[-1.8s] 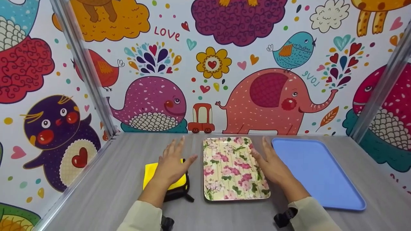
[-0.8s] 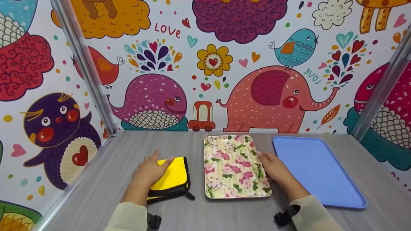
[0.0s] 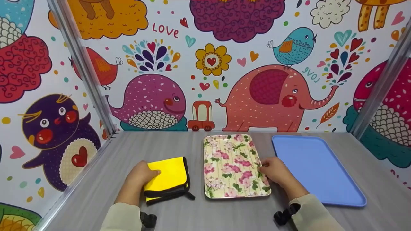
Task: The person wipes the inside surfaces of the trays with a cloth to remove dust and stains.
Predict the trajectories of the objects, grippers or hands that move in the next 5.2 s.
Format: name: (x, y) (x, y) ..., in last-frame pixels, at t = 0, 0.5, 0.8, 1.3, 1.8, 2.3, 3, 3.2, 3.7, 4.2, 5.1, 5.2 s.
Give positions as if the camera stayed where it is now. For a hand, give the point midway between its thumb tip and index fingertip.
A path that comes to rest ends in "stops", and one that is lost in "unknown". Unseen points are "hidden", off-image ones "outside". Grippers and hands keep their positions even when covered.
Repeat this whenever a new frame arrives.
yellow cloth with black trim: (167, 178) (168, 178) (169, 176) (172, 174) (175, 166) (188, 151) (197, 158) (198, 158) (199, 160) (203, 160) (233, 161) (234, 162)
floral patterned tray: (235, 166) (236, 166) (237, 165) (235, 165) (233, 162) (227, 155) (227, 154) (227, 153) (227, 153) (228, 151) stops
left hand: (153, 173) (153, 170) (158, 166) (164, 165) (167, 153) (189, 151) (206, 173) (207, 173) (207, 177) (214, 175) (247, 178) (248, 180)
right hand: (257, 172) (260, 172) (260, 169) (256, 166) (256, 162) (254, 158) stops

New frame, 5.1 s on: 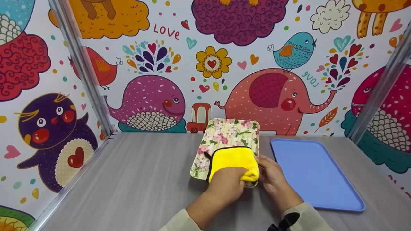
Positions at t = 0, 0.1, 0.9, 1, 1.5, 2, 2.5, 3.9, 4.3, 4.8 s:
yellow cloth with black trim: (233, 164) (234, 165) (228, 165) (225, 165) (212, 160) (203, 154) (203, 151) (228, 158) (227, 156) (218, 149)
left hand: (246, 181) (247, 183) (235, 184) (232, 183) (218, 181) (212, 174) (215, 167) (239, 177) (237, 177) (227, 171)

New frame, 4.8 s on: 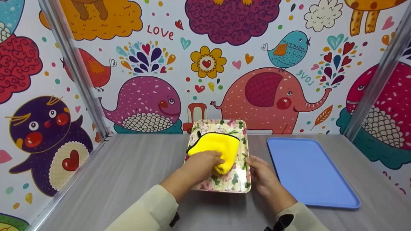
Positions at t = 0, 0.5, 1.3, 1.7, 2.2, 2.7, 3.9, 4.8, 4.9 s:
yellow cloth with black trim: (215, 150) (205, 142) (193, 132) (195, 131) (206, 130) (218, 129) (224, 134) (200, 130) (199, 130)
left hand: (223, 171) (209, 160) (200, 145) (206, 142) (220, 141) (229, 143) (230, 151) (208, 148) (208, 148)

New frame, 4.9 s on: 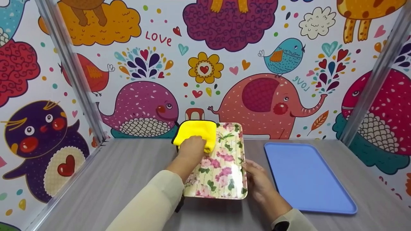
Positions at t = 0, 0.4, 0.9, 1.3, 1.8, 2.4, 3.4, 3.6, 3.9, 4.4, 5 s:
yellow cloth with black trim: (196, 135) (196, 138) (202, 140) (211, 142) (221, 143) (225, 145) (214, 144) (209, 144) (205, 143) (199, 145) (203, 148)
left hand: (205, 153) (207, 153) (215, 156) (223, 155) (232, 158) (234, 163) (218, 161) (214, 159) (210, 159) (206, 159) (215, 163)

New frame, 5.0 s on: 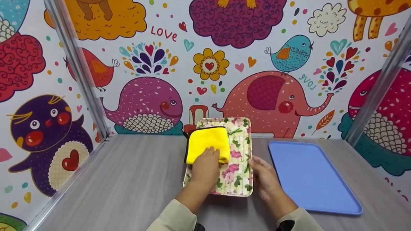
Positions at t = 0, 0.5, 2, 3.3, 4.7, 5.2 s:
yellow cloth with black trim: (207, 145) (217, 148) (223, 149) (206, 148) (222, 154) (227, 157)
left hand: (219, 160) (227, 164) (227, 168) (216, 166) (235, 173) (238, 175)

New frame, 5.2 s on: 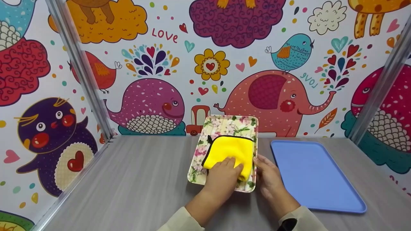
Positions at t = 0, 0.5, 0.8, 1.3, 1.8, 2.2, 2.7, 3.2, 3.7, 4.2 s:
yellow cloth with black trim: (229, 156) (230, 155) (225, 154) (215, 153) (215, 155) (220, 156) (228, 159) (233, 162) (227, 163) (221, 162)
left hand: (240, 174) (237, 175) (232, 173) (224, 169) (226, 171) (233, 173) (240, 176) (243, 181) (233, 185) (226, 185)

